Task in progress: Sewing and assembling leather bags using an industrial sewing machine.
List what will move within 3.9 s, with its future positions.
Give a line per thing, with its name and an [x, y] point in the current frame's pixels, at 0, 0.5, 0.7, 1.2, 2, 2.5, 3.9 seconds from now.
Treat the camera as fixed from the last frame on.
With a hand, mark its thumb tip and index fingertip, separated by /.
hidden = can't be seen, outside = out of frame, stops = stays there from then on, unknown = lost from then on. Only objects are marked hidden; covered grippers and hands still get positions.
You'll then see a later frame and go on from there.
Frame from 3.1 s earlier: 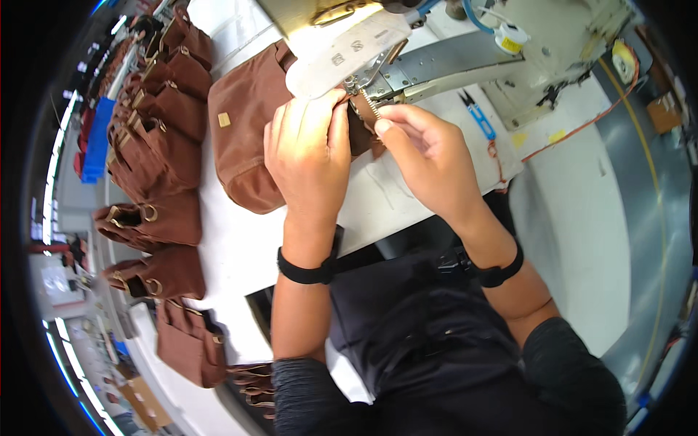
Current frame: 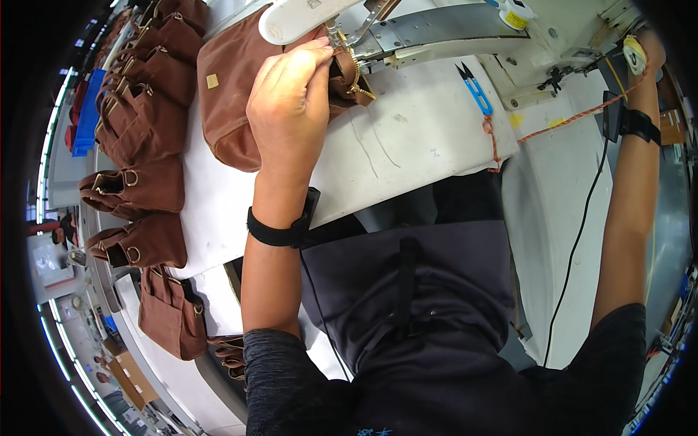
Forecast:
brown leather handbag: [249, 89] [244, 81] [243, 85] [271, 82] [328, 171] [321, 168] [341, 181]
left hand: [325, 62]/[329, 53] [330, 68]/[333, 57] [340, 67]/[337, 54] [242, 139]/[233, 120] [280, 242]/[263, 255] [352, 83]/[344, 44] [316, 86]/[319, 95]

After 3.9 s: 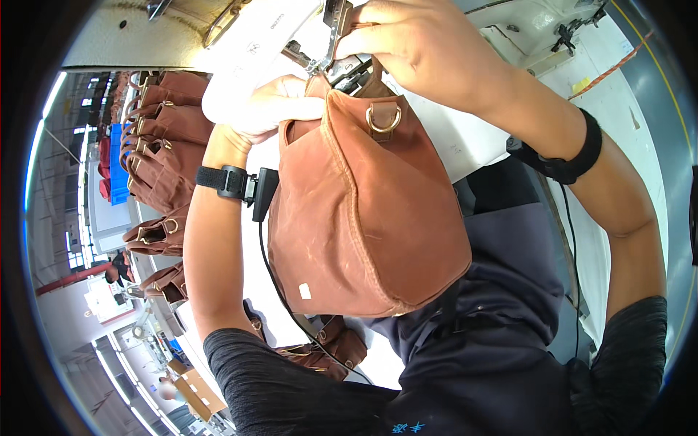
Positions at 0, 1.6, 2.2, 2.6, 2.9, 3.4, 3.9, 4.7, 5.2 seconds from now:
brown leather handbag: [362, 198] [366, 207] [370, 211] [374, 205] [372, 195] [366, 187] [373, 182] [359, 197] [363, 176]
left hand: [318, 108]/[324, 114] [312, 98]/[317, 106] [318, 103]/[318, 113] [326, 100]/[321, 116] [324, 101]/[311, 113] [315, 97]/[305, 101] [311, 96]/[296, 107] [291, 111]/[287, 109] [313, 87]/[307, 81]
right hand: [376, 62]/[349, 52] [358, 126]/[341, 121] [358, 115]/[331, 108] [365, 117]/[351, 114] [362, 107]/[357, 102] [356, 101]/[342, 94] [356, 83]/[358, 94] [355, 87]/[345, 58] [340, 77]/[332, 69]

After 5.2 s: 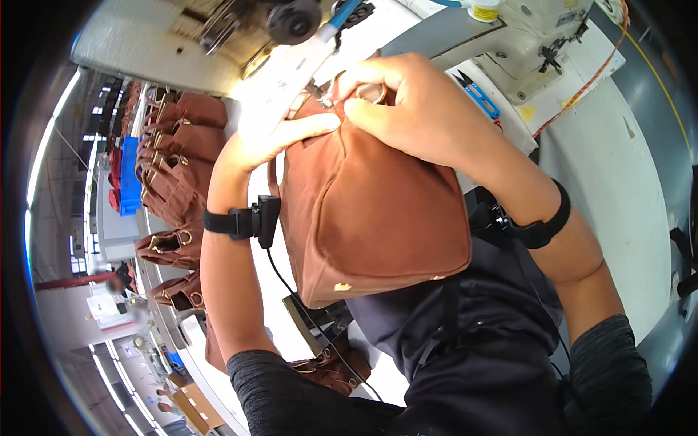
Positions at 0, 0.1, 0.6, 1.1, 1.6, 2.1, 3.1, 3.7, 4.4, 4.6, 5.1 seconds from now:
brown leather handbag: [369, 196] [370, 195] [369, 196] [369, 198] [373, 194] [370, 195] [367, 190] [348, 196] [290, 167] stops
left hand: [324, 115]/[318, 109] [329, 114]/[323, 112] [346, 114]/[330, 122] [346, 118]/[337, 110] [339, 119]/[333, 109] [338, 125]/[334, 80] [339, 117]/[332, 84] [320, 375]/[342, 354] [252, 206]/[233, 184] [241, 208]/[231, 186] [237, 202]/[233, 182]
right hand: [348, 107]/[341, 100] [351, 94]/[363, 82] [363, 86]/[377, 79] [367, 101]/[370, 47] [375, 96]/[369, 65] [366, 98]/[357, 86] [368, 97]/[360, 89] [367, 118]/[357, 123] [359, 115]/[342, 125] [356, 116]/[342, 130] [373, 120]/[380, 133]

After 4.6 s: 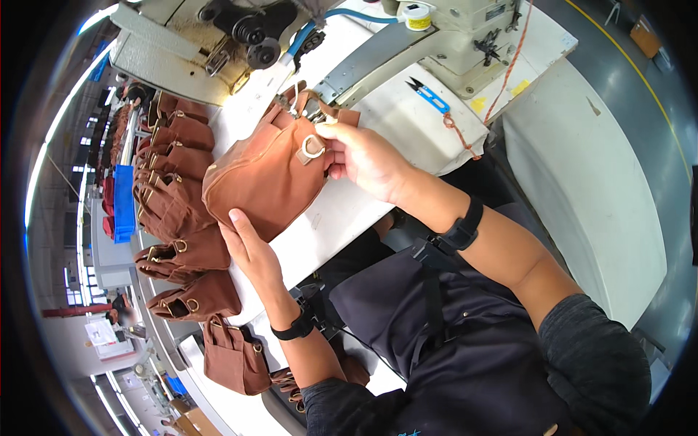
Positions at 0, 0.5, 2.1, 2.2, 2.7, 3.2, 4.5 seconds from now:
left hand: [231, 211]/[221, 195] [227, 206]/[222, 192] [327, 177]/[302, 130] [328, 176]/[302, 130] [327, 170]/[302, 127] [344, 172]/[300, 129] [319, 159]/[297, 133]
right hand: [321, 125]/[311, 138] [336, 127]/[345, 139] [303, 102]/[328, 126] [304, 101]/[328, 125] [318, 159]/[314, 159] [347, 99]/[330, 129] [328, 144]/[318, 145]

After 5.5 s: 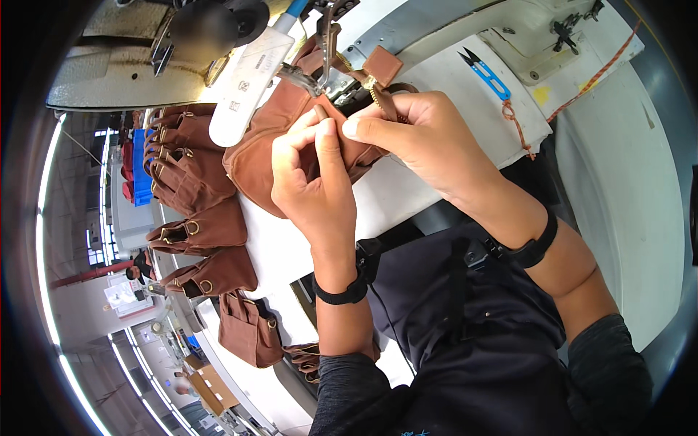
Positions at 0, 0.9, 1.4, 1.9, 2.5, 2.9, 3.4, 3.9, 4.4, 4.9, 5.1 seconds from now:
brown leather handbag: [286, 136] [276, 134] [274, 134] [283, 130] [272, 137] [265, 132] [273, 126] [278, 114] [272, 115] [266, 119] [262, 119]
left hand: [326, 125]/[322, 128] [318, 112]/[314, 109] [306, 98]/[310, 99] [349, 145]/[328, 115] [359, 141]/[330, 109] [360, 139]/[323, 107] [344, 139]/[335, 99] [339, 130]/[334, 101] [335, 133]/[332, 100] [329, 134]/[330, 100] [326, 131]/[329, 99]
right hand: [352, 127]/[350, 139] [347, 119]/[346, 126] [342, 98]/[360, 121] [358, 117]/[350, 119] [348, 99]/[344, 114] [346, 91]/[345, 109] [356, 72]/[374, 65] [359, 65]/[355, 61] [354, 66]/[346, 59] [334, 42]/[318, 65] [335, 44]/[316, 65]

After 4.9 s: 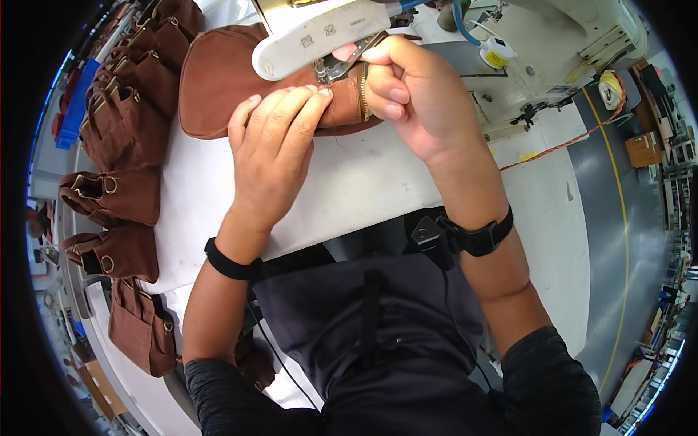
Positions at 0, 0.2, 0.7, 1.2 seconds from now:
right hand: [371, 45]/[341, 57] [376, 48]/[342, 56] [367, 106]/[342, 84] [367, 104]/[343, 84]

